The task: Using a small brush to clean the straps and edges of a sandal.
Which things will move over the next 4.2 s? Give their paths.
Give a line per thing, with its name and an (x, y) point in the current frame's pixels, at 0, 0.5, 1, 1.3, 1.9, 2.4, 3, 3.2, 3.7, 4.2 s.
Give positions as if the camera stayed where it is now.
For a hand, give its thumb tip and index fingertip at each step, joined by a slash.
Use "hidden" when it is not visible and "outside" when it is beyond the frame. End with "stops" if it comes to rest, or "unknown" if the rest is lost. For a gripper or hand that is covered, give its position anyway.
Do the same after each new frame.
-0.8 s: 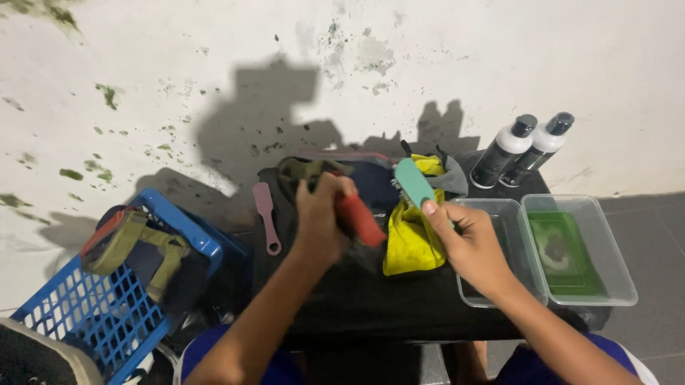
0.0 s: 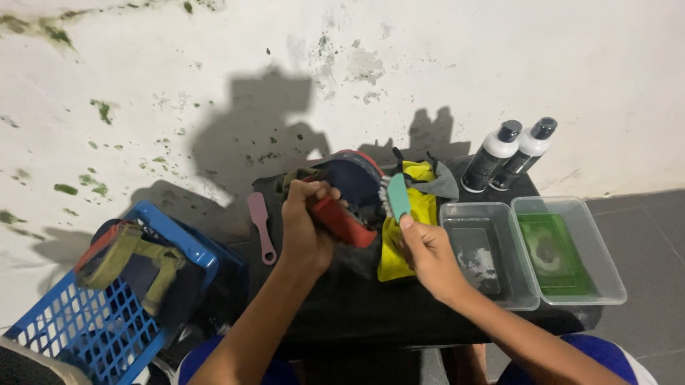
navy sandal with olive and red straps: (342, 187) (341, 188) (344, 188) (337, 188) (328, 186) (325, 187) (313, 175) (328, 175) (322, 173) (316, 170)
small teal scrub brush: (400, 205) (405, 203) (414, 194) (397, 209) (413, 188) (407, 203) (398, 207) (402, 202) (400, 213) (397, 217)
left hand: (316, 182)/(316, 193) (324, 182)/(319, 193) (340, 191)/(325, 201) (328, 186)/(314, 194) (363, 205)/(341, 199) (344, 198)/(324, 182) (351, 216)/(341, 189) (365, 217)/(353, 191) (361, 216)/(342, 183) (349, 215)/(333, 175)
right hand: (400, 213)/(414, 262) (408, 213)/(408, 257) (417, 203)/(403, 254) (398, 214)/(389, 261) (415, 197)/(432, 253) (408, 211)/(427, 262) (402, 214)/(434, 261) (405, 211)/(438, 257) (406, 223)/(443, 264) (403, 228)/(442, 265)

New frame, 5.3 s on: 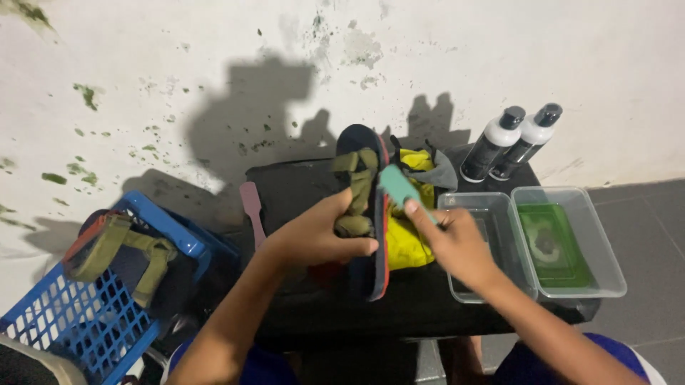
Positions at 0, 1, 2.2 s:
navy sandal with olive and red straps: (366, 211) (375, 235) (316, 173)
small teal scrub brush: (404, 192) (418, 175) (387, 209)
left hand: (374, 243)/(365, 215) (379, 263)/(377, 246) (347, 198)/(334, 180)
right hand: (407, 206)/(435, 253) (423, 187)/(451, 236) (394, 216)/(429, 261)

